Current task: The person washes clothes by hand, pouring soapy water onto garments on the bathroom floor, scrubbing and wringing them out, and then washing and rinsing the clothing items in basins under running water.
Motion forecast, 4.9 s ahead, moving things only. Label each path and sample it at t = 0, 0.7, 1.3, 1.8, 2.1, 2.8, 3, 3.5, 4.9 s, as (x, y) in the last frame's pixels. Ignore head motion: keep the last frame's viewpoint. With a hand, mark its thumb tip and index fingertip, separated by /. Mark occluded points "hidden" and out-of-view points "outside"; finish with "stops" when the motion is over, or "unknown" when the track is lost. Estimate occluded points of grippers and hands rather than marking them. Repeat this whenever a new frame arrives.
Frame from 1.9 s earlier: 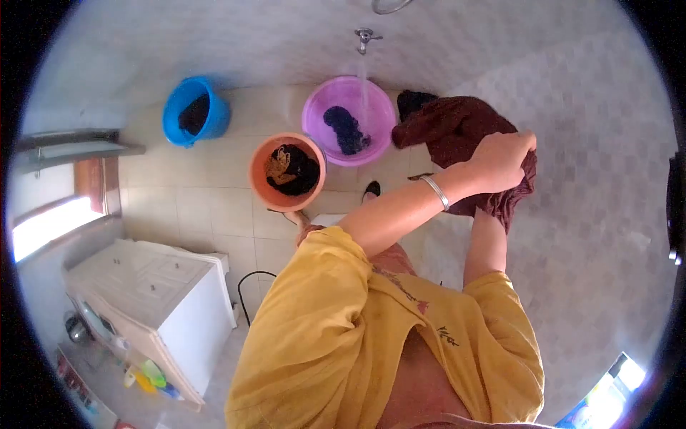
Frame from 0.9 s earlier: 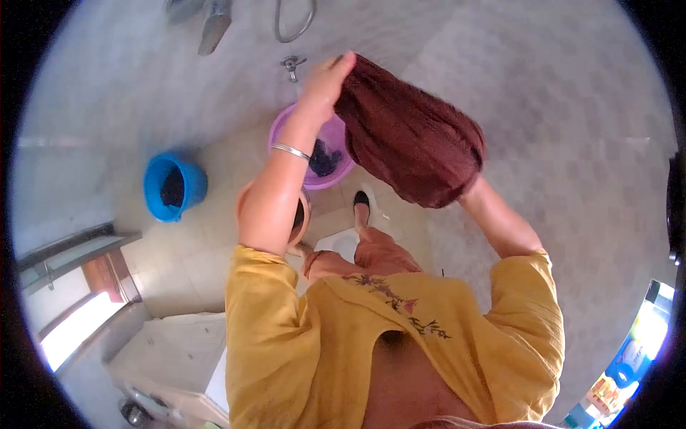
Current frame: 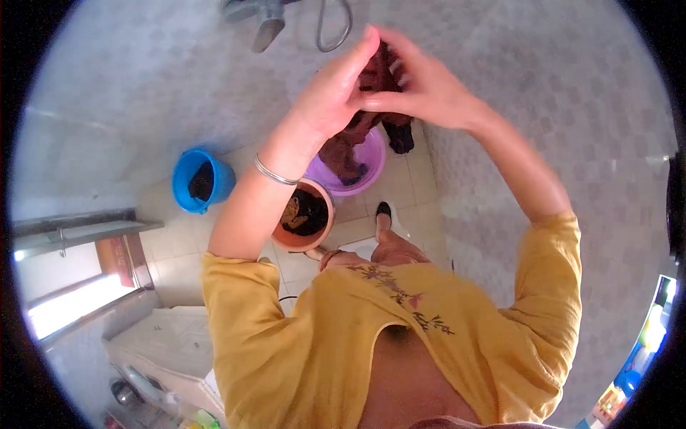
maroon trousers: (359, 127) (359, 82) (363, 117) (348, 156) stops
navy garment with gold lettering: (311, 214) (311, 214) (311, 214) (311, 214) (311, 214) (313, 225) (322, 231) (349, 175) (421, 171)
small black garment: hidden hidden hidden hidden hidden (306, 227) (302, 227) (297, 197) (334, 142)
left hand: (361, 34)/(385, 44) (296, 114)/(292, 107) (305, 106)/(303, 104) (303, 199)/(300, 195) (289, 231)/(285, 230) (283, 231)/(290, 230) (279, 218)/(289, 214) (276, 194)/(276, 190) (324, 133)/(322, 129)
right hand: (381, 85)/(383, 32) outside (385, 74)/(378, 67) (349, 168)/(347, 164) (309, 210)/(304, 194) (310, 227)/(308, 218) (325, 228)/(321, 217) (368, 165)/(367, 167) (432, 166)/(427, 164)

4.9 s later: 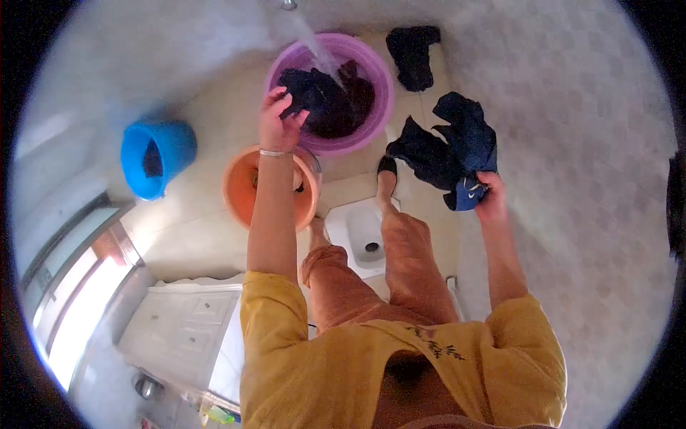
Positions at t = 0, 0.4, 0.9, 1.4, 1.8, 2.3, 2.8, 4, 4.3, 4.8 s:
navy garment with gold lettering: (452, 150) (445, 108) (309, 52) (81, 61) (81, 118) (171, 63) (244, 41) (322, 99) stops
small black garment: (311, 97) (334, 151) (334, 151) (334, 151) (334, 151) (334, 151) (334, 151) hidden hidden hidden
left hand: (287, 96)/(284, 87) (399, 184)/(386, 108) unknown
right hand: (481, 172)/(472, 160) (505, 167)/(480, 139) unknown

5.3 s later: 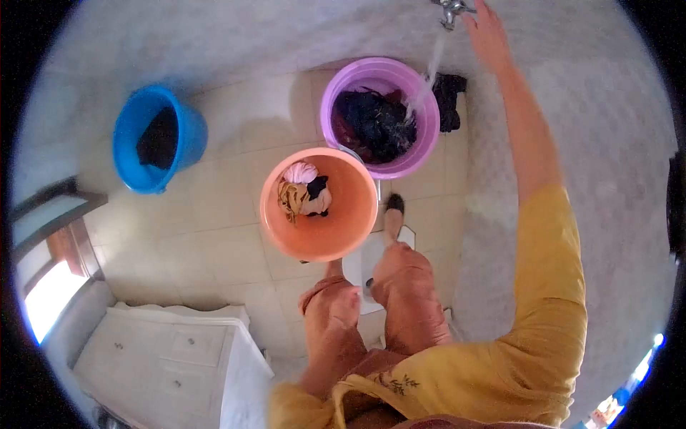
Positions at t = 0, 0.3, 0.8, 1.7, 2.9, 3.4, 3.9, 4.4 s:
chrome tap handle: (454, 6) (454, 12) (449, 5) outside hidden hidden hidden hidden
left hand: (359, 297)/(357, 287) (281, 306)/(282, 301) (283, 312)/(284, 308) (164, 365)/(167, 360) (131, 360)/(134, 358) (93, 349)/(95, 346) (55, 310)/(56, 309) (42, 306)/(43, 304)
right hand: (475, 18)/(479, 8) (467, 13)/(475, 12) (463, 7)/(474, 12) (284, 261)/(291, 259) (53, 284)/(55, 279) unknown

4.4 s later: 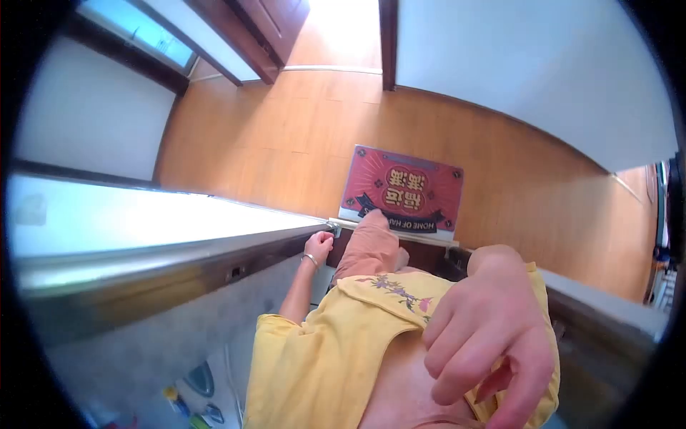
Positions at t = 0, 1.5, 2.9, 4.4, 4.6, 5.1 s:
left hand: (331, 238)/(332, 236) (414, 315)/(414, 312) (372, 370)/(372, 366) (386, 388)/(387, 385) (381, 396)/(381, 393) (391, 391)/(392, 387)
right hand: outside (343, 221)/(344, 221) (321, 268)/(324, 264) (296, 338)/(298, 337) (296, 358)/(298, 356) (314, 394)/(317, 391)

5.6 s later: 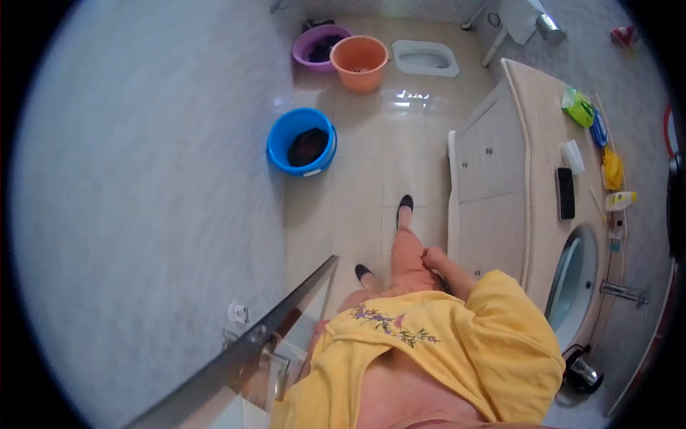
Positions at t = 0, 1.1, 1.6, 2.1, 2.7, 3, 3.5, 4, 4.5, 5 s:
orange plastic bucket: (359, 62) (359, 62) (359, 62) (359, 62) (359, 62) (359, 62) (359, 62) (359, 62) (364, 67) (364, 81)
left hand: (335, 324)/(332, 324) (366, 216)/(361, 220) (399, 94)/(389, 96) (400, 38)/(401, 43) (403, 41)/(403, 43) (411, 24)/(413, 28) (390, 8)/(386, 11) outside (387, 64)/(390, 66) (371, 85)/(371, 91)
right hand: (422, 260)/(423, 257) (437, 165)/(443, 168) (439, 94)/(439, 98) (443, 49)/(444, 55) (475, 29)/(472, 31) (461, 13)/(460, 18) outside outside (347, 10)/(347, 12) (336, 31)/(332, 33)

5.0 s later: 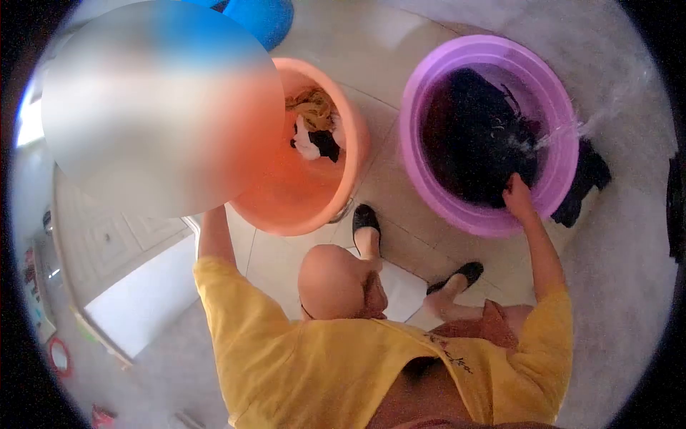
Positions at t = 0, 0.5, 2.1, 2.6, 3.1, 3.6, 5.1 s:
pale pink garment: (339, 129) (351, 122) (603, 195) (594, 179) (618, 191) (530, 180) hidden
mustard patterned garment: (311, 108) (320, 97) (559, 203) (467, 90) (396, 39) (503, 206) hidden
white and black garment: (314, 143) (314, 143) (314, 143) (314, 143) (314, 143) hidden (404, 108)
left hand: (218, 147)/(210, 143) (349, 142)/(357, 114) unknown
right hand: (507, 189)/(510, 177) (511, 190)/(515, 182) (496, 176)/(500, 160) (590, 197)/(588, 178) (657, 249)/(660, 235) (568, 179)/(570, 174) unknown

